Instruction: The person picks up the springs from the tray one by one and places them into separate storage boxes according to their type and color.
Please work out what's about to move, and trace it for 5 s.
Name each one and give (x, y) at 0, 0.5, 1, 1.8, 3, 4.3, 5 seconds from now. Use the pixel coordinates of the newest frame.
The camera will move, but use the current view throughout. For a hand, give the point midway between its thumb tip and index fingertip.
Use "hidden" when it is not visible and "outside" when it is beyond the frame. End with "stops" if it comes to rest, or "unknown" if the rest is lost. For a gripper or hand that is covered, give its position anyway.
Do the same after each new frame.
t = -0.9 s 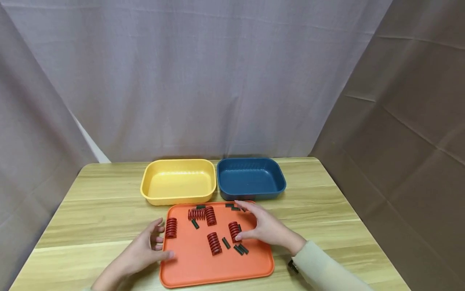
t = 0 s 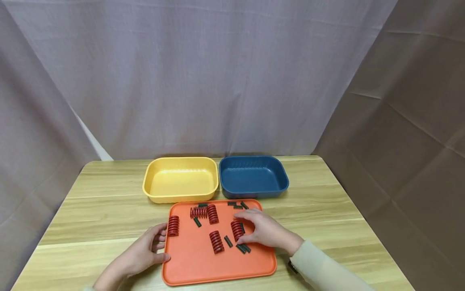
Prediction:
large red spring: (237, 230) (237, 230) (236, 227) (249, 191) (253, 178) (249, 187) (249, 187)
right hand: (243, 227) (242, 228) (242, 225) (256, 191) (257, 179) (257, 181) (246, 206)

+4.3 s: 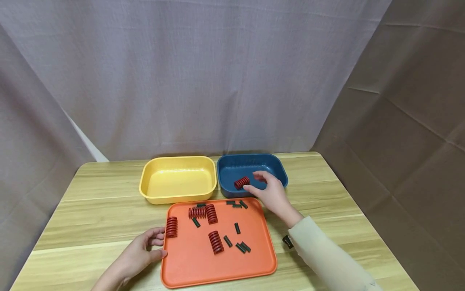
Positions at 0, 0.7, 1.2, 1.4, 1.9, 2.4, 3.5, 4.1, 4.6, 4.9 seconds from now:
small dark green spring: (238, 228) (238, 228) (238, 228) (238, 228) (238, 228) (237, 227) (231, 205) (211, 185) (203, 181) (202, 182)
right hand: (256, 179) (245, 206) (244, 219) (243, 222) (243, 225) (243, 227) (237, 207) (217, 186) (210, 181) (209, 183)

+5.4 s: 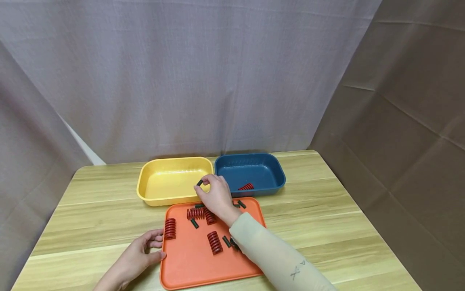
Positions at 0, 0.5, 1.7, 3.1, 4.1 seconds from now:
small dark green spring: (199, 183) (193, 177) (190, 190) stops
right hand: (206, 183) (199, 178) (224, 193) (249, 246) (250, 242)

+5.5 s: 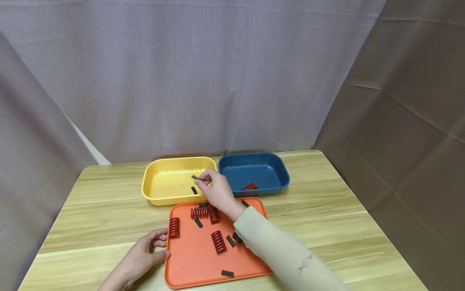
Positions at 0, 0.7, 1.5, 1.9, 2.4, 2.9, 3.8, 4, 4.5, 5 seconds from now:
small dark green spring: (196, 178) (192, 177) (201, 185) (206, 190) stops
small dark green spring: (231, 241) (231, 241) (231, 241) (231, 241) (231, 241) (231, 241) (229, 239) (229, 239) (228, 232) (222, 209)
right hand: (206, 181) (202, 179) (202, 178) (205, 181) (221, 200) (235, 224) (235, 240) (235, 240) (234, 233) (228, 210)

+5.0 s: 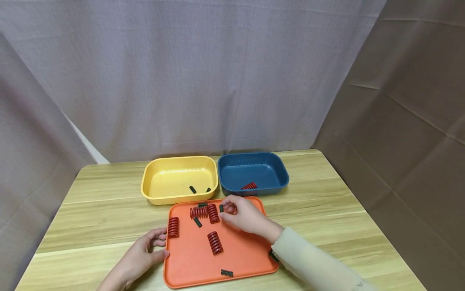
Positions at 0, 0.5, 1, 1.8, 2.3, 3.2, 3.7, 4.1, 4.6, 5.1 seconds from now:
small dark green spring: (222, 209) (205, 190) (194, 179) hidden hidden (211, 183) stops
right hand: (228, 210) (211, 192) (201, 180) (202, 175) (207, 184) (221, 223) (221, 236) (221, 239) stops

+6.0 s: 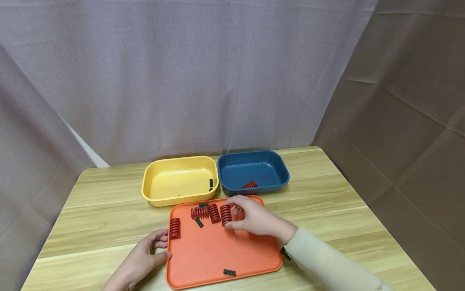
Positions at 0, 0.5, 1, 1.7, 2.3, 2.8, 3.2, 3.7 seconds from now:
large red spring: (226, 215) (253, 178) (265, 171) (264, 175) (267, 181) stops
right hand: (232, 214) (260, 177) (270, 171) (269, 171) (267, 170) (246, 194) (236, 233) (237, 264)

